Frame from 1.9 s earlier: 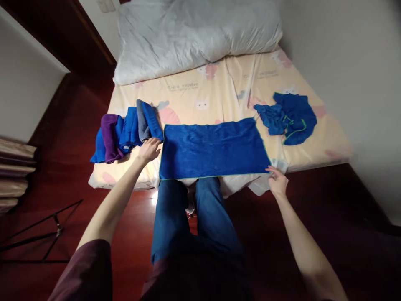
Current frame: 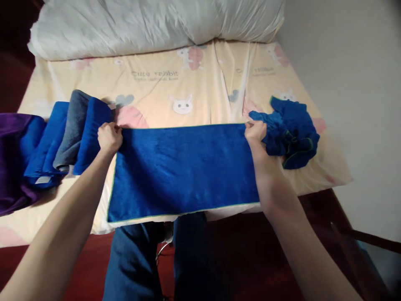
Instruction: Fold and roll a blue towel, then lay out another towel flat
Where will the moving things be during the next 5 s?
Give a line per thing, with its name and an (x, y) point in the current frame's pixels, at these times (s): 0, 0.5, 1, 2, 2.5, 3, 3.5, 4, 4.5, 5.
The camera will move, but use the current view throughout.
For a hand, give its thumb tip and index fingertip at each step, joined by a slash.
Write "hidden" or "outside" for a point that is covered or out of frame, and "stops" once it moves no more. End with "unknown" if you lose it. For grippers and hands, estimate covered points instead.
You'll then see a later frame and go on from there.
left hand: (120, 128)/(118, 125) (154, 146)/(145, 134) (142, 153)/(132, 142) (136, 202)/(124, 186) (138, 200)/(127, 186) (141, 178)/(131, 165) stops
right hand: (247, 124)/(249, 122) (215, 143)/(220, 133) (227, 139)/(235, 129) (249, 183)/(256, 172) (249, 184)/(255, 172) (249, 185)/(256, 171) (248, 183)/(255, 171) (224, 149)/(228, 139) (236, 132)/(243, 124) (237, 155)/(238, 142)

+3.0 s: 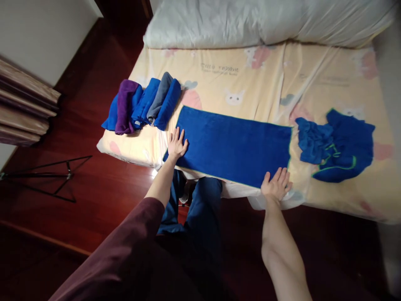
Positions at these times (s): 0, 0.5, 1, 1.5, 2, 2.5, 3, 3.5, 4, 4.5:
left hand: (188, 140)/(184, 130) (188, 139)/(184, 128) (187, 138)/(184, 127) (188, 138)/(184, 127) (188, 138)/(185, 128) (186, 140)/(183, 130) (171, 185)/(170, 173) (170, 188)/(171, 176) stops
right hand: (271, 175)/(282, 168) (270, 173)/(281, 168) (259, 140)/(267, 133) (276, 130)/(287, 126) (270, 148)/(275, 139) (272, 165)/(282, 158) (203, 210)/(209, 197) (219, 190)/(218, 187) (218, 180)/(215, 179) (223, 176)/(217, 172)

